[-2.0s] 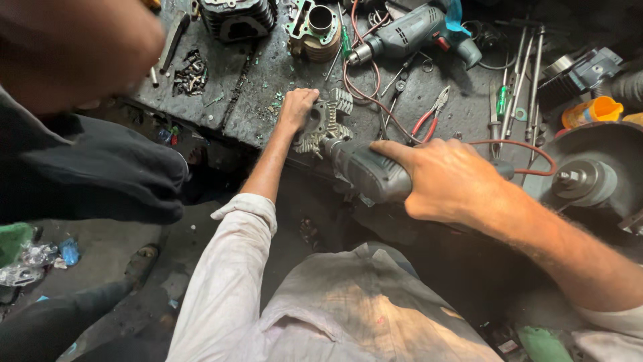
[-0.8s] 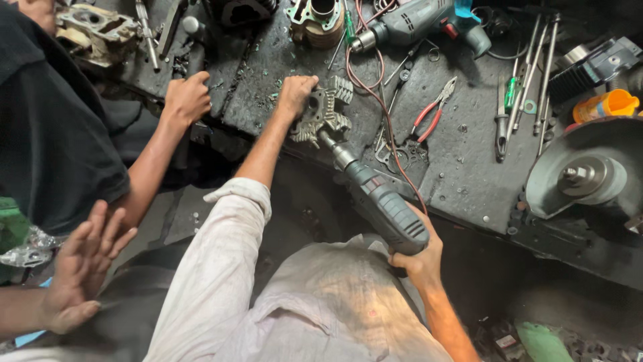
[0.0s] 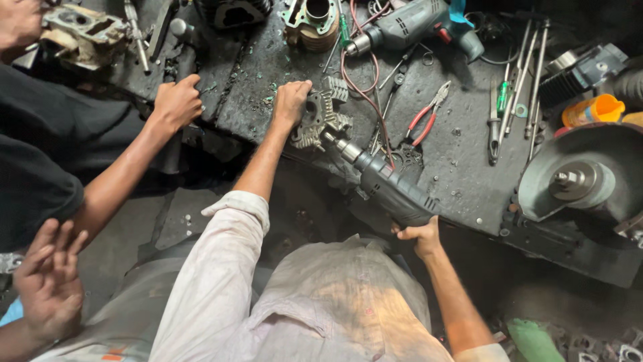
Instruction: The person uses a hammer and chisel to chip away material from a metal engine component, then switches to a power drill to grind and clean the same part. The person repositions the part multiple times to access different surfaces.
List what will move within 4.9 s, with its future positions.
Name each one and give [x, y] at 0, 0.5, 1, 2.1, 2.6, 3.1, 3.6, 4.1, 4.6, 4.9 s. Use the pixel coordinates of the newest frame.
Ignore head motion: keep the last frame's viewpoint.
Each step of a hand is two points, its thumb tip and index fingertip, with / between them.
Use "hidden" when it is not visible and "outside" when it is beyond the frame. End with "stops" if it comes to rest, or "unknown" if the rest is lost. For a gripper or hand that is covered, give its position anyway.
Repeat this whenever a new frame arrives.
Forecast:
grey corded power drill with grinding bit: [388, 185] [369, 198] [351, 207] [388, 171] [378, 167] [359, 206] [354, 206] [388, 170] [378, 188] [367, 194]
right hand: [405, 237]/[397, 212] [369, 242]/[388, 205] [355, 246]/[375, 213] [422, 214]/[405, 154] [426, 204]/[395, 144] [368, 240]/[385, 203] [364, 246]/[377, 203] [422, 216]/[408, 154] [384, 236]/[396, 190] [373, 235]/[386, 195]

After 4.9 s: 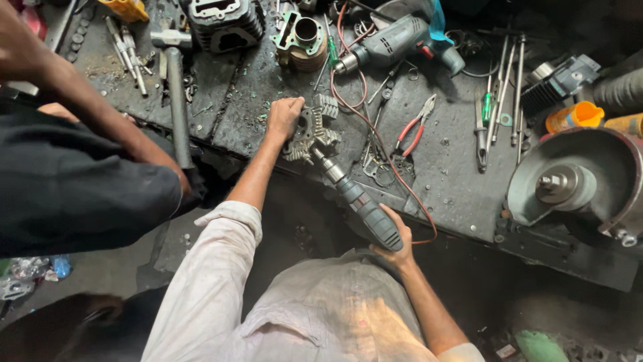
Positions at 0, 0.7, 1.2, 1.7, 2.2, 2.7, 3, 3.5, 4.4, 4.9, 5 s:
grey corded power drill with grinding bit: [363, 206] [355, 209] [375, 214] [372, 201] [360, 215] [387, 228] [432, 255] [473, 236] [455, 232] [445, 219] [438, 213]
finned metal cylinder head: [309, 129] [309, 127] [312, 125] [313, 127] [313, 129] [308, 142] [326, 136] [252, 105] [184, 146] [212, 287] [212, 303]
left hand: [302, 96]/[301, 105] [303, 92]/[301, 101] [297, 93]/[296, 104] [297, 96]/[296, 109] [299, 101]/[298, 106] [309, 104]/[306, 105] [329, 106]/[343, 106] [286, 129]/[312, 130] [188, 158]/[194, 138] [185, 306]/[191, 281] [197, 321]/[203, 295]
right hand: [370, 247]/[382, 206] [357, 244]/[373, 207] [383, 265]/[397, 221] [385, 252]/[394, 203] [363, 261]/[380, 217] [402, 287]/[412, 237] [440, 316]/[455, 267] [460, 295]/[467, 262] [466, 295]/[474, 254] [468, 280]/[468, 233] [463, 271]/[457, 223]

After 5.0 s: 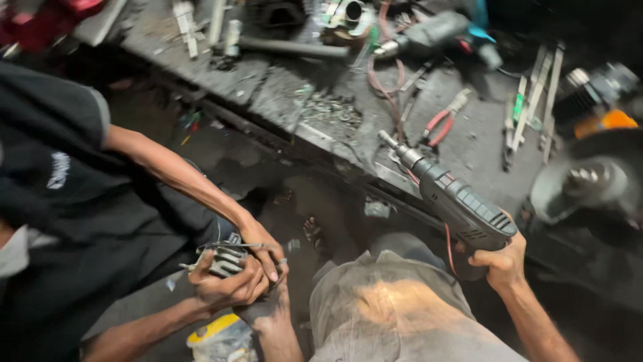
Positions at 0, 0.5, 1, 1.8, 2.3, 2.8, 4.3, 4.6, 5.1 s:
grey corded power drill with grinding bit: [458, 203] [457, 199] [478, 189] [473, 176] [471, 181] [499, 129] [471, 157] [470, 140] [488, 177]
finned metal cylinder head: [226, 265] [217, 331] [212, 288] [211, 311] [203, 307] [171, 288] [226, 298] [338, 304] [319, 209]
left hand: [210, 279]/[218, 257] [240, 297]/[262, 306] [206, 246]/[235, 261] [215, 274]/[245, 271] [185, 297]/[213, 279] [137, 260]/[178, 239] [232, 274]/[259, 286] [307, 318]/[312, 306] [311, 222]/[305, 209]
right hand: [478, 261]/[477, 215] [494, 252]/[488, 202] [502, 248]/[509, 204] [503, 230]/[503, 186] [499, 234]/[498, 190] [508, 205]/[504, 166] [483, 199]/[502, 166] [475, 178]/[498, 146] [494, 237]/[523, 195]

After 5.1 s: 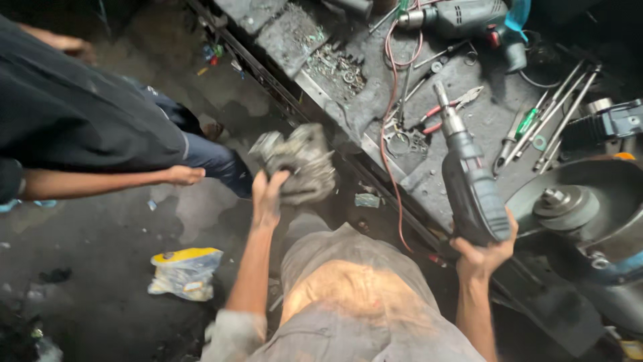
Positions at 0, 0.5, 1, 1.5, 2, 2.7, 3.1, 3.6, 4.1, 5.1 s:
grey corded power drill with grinding bit: [470, 181] [428, 220] [444, 197] [429, 164] [426, 145] [420, 169] [407, 179] [400, 146] outside [425, 176]
finned metal cylinder head: [296, 164] [379, 92] [358, 79] [354, 88] [366, 99] [366, 97] [346, 91] [346, 86] [351, 92] [347, 82]
left hand: [283, 173]/[283, 160] [386, 102]/[375, 78] [359, 53]/[339, 64] [357, 64]/[346, 60] [365, 75]/[363, 55] [364, 74]/[366, 63] [338, 63]/[341, 51] [327, 118]/[312, 55] [326, 128]/[322, 58] [322, 113]/[332, 51]
right hand: [454, 240]/[497, 209] [401, 271]/[445, 247] [432, 254]/[464, 216] [432, 220]/[458, 177] [451, 198]/[454, 137] [460, 222]/[454, 161] [413, 236]/[435, 196] [419, 205]/[431, 154] outside [417, 239]/[424, 210]

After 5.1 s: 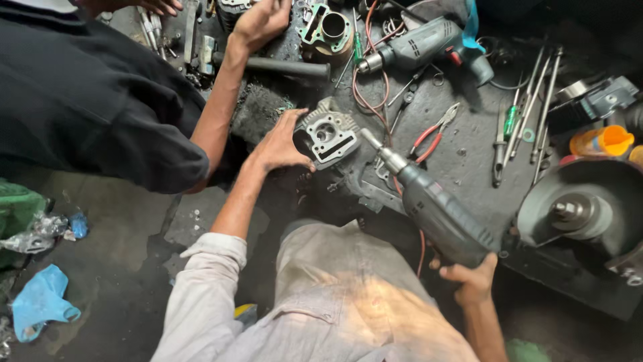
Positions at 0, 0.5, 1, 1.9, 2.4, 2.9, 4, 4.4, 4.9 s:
grey corded power drill with grinding bit: [434, 206] [432, 228] [402, 214] [389, 187] [370, 136] [411, 181] [388, 189] [421, 148] [390, 195]
finned metal cylinder head: [328, 134] [317, 131] [308, 134] [318, 133] [314, 133] [310, 128] stops
left hand: [314, 170]/[303, 109] [310, 158]/[292, 145] [317, 97]/[315, 95] [318, 96]/[317, 94] [318, 93]/[315, 94] [315, 89]/[312, 89] [311, 88]/[309, 88] [317, 86]/[312, 90] [306, 90]/[304, 93]
right hand: [448, 273]/[444, 238] [448, 288]/[444, 257] [425, 270]/[424, 221] [426, 237]/[411, 181] [426, 163]/[381, 110] [441, 231]/[434, 186] [400, 235]/[399, 212] [465, 180]/[442, 165] [398, 245]/[411, 201]

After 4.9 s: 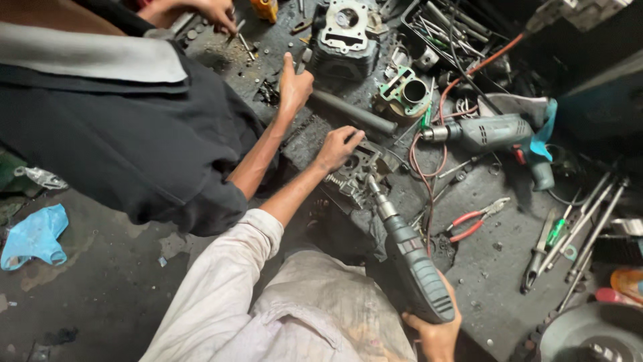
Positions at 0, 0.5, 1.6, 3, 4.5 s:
grey corded power drill with grinding bit: [412, 261] [401, 264] [397, 262] [408, 260] [412, 252]
right hand: [405, 316]/[431, 275] [397, 321]/[421, 273] [395, 320]/[415, 271] [402, 318]/[424, 269] [411, 310]/[413, 287]

